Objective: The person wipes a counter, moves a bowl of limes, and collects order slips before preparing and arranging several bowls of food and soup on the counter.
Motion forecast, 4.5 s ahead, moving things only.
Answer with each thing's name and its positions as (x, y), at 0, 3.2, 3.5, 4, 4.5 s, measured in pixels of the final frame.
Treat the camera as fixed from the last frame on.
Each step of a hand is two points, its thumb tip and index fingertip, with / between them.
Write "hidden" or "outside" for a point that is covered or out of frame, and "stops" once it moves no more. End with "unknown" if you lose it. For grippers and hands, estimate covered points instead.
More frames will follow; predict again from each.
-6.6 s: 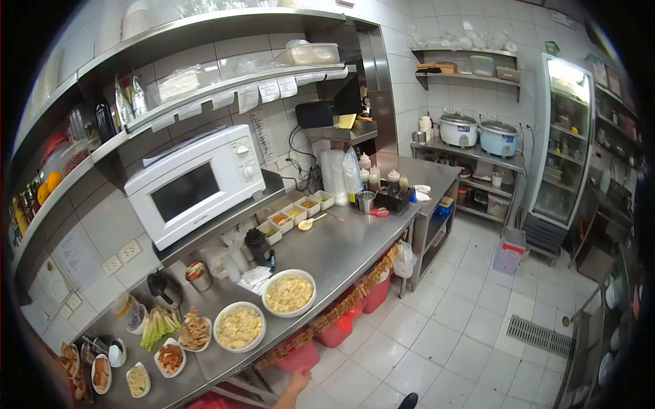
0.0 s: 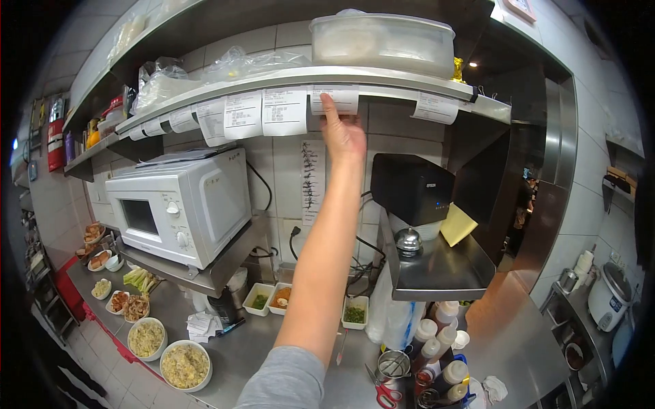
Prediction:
large round bowl of fried rice: (186, 366) (203, 360) (216, 352) stops

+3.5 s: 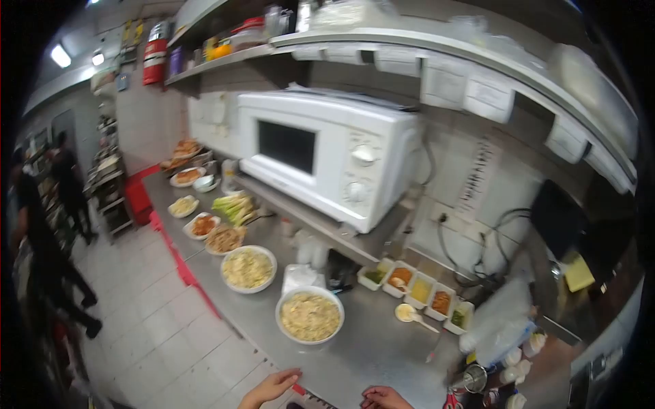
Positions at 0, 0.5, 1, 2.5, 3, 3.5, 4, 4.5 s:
small square bowl of fried rice: (183, 207) (183, 207) (183, 207) (261, 277) (374, 392) (374, 382) (365, 369) (356, 355)
white bowl of fried meat strips: (224, 239) (224, 239) (224, 239) (224, 239) (224, 239) (224, 239) (229, 249) (232, 257)
left hand: (297, 378)/(301, 373) (206, 287)/(208, 281) (185, 228)/(187, 228) (223, 269)/(233, 269) (352, 381)/(364, 379) (299, 326)/(308, 336) unknown
right hand: (367, 395)/(364, 397) (275, 360)/(272, 358) (249, 303)/(251, 305) (286, 289)/(276, 290) (408, 393)/(402, 387) (408, 391)/(410, 388) unknown

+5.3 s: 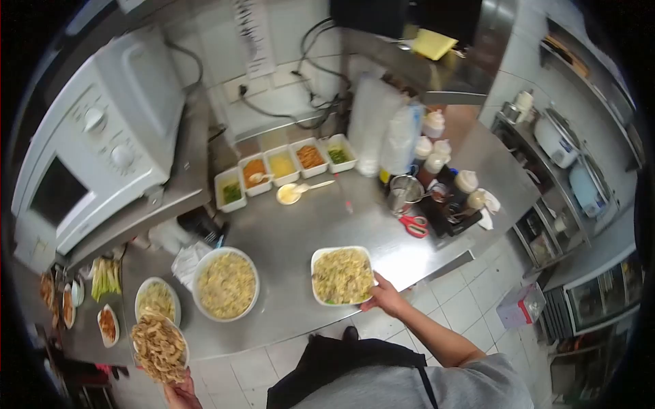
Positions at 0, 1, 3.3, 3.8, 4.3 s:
small square bowl of fried rice: (342, 276) hidden hidden (472, 166) (472, 166)
white bowl of fried meat strips: (160, 347) hidden hidden (343, 253) (346, 253)

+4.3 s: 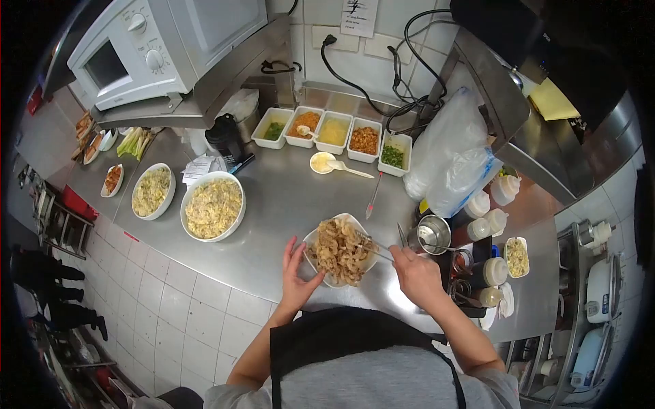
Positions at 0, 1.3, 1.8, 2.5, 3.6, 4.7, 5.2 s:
white bowl of fried meat strips: (341, 251) (344, 253) (343, 250) (355, 256) (352, 261) (534, 310) (534, 303)
metal tongs: (378, 248) (374, 283) (379, 272) (440, 241) (433, 240) stops
left hand: (324, 272)/(307, 244) (321, 245)/(326, 225) (327, 263)/(312, 219) (340, 292)/(311, 234) (291, 252)/(314, 249) (365, 237)/(366, 258) unknown
right hand: (397, 265)/(396, 251) (401, 292)/(394, 279) (401, 284)/(396, 267) (457, 261)/(459, 252) (360, 285)/(365, 266) (527, 311)/(523, 306) unknown

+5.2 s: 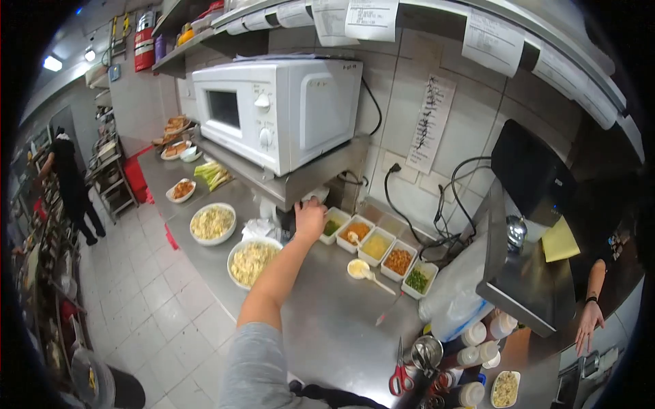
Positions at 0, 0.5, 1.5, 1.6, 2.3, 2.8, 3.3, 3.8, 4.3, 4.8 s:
small white sauce cup: (494, 360) (494, 360) (494, 360) (494, 360) (494, 360) (494, 360) (496, 357) (528, 354) (361, 375) (387, 387)
small white packet: hidden hidden (568, 359) (568, 349) (566, 333) hidden hidden hidden hidden hidden

